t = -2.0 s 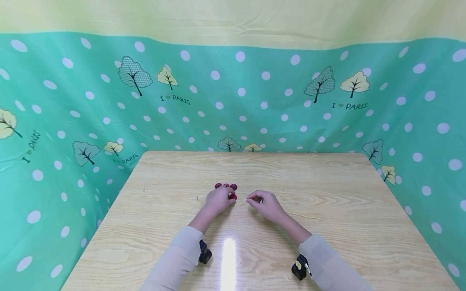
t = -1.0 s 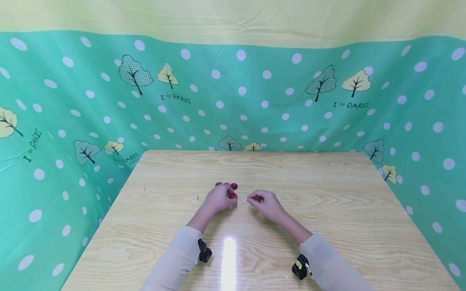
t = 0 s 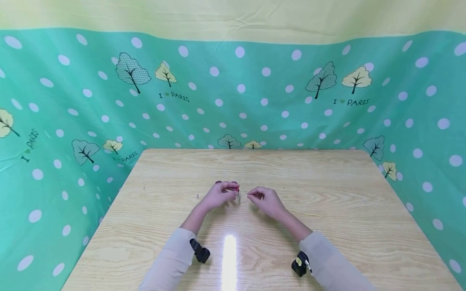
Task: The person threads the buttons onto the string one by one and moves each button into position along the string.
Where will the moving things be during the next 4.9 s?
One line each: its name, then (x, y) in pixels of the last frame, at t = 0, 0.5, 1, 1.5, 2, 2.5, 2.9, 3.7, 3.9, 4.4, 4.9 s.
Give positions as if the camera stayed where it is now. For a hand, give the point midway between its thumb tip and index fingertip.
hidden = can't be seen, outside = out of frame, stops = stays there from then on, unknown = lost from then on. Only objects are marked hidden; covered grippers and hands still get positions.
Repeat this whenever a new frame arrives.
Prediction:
red button: (237, 190) (239, 192) (240, 193) (243, 194) stops

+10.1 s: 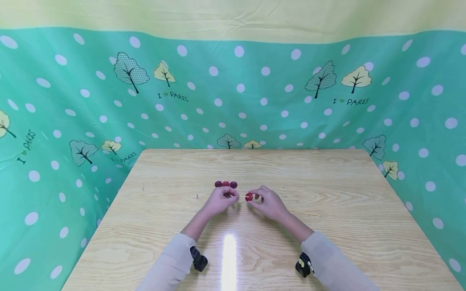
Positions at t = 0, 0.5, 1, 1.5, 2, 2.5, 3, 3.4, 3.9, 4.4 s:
red button: (249, 196) (250, 198) (253, 199) (255, 199) (257, 200) (260, 201) stops
thin yellow string: (288, 211) (290, 211) (291, 212) (293, 211) (295, 212) stops
right hand: (246, 200) (248, 201) (250, 202) (252, 202) (254, 203) (257, 204) stops

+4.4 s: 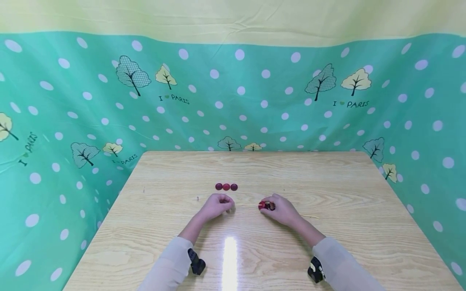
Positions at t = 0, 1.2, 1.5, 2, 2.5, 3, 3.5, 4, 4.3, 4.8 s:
thin yellow string: (299, 215) (301, 216) (301, 215) (297, 214) (290, 213) (283, 210) stops
right hand: (259, 208) (260, 207) (260, 204) (256, 199) (247, 200) (240, 202) stops

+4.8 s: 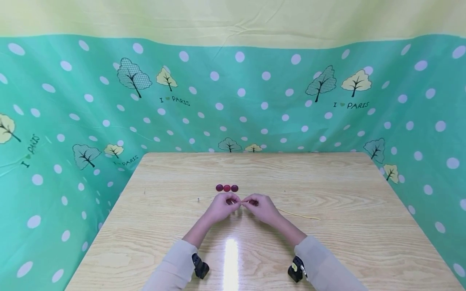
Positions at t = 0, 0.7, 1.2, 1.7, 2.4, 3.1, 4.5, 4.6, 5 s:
left hand: (238, 205) (234, 204) (224, 197) (219, 192) (218, 187) (218, 189) (217, 189) (217, 189) (222, 190)

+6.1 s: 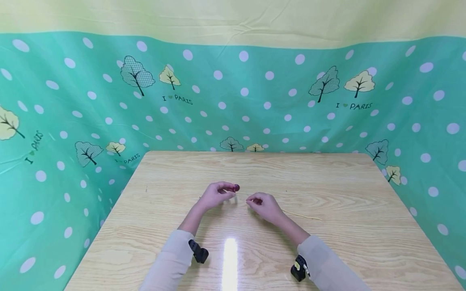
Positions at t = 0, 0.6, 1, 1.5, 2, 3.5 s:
dark purple button: (234, 189) (237, 195) (239, 197) (240, 198) (241, 198) (243, 195)
left hand: (232, 192) (235, 195) (236, 198) stops

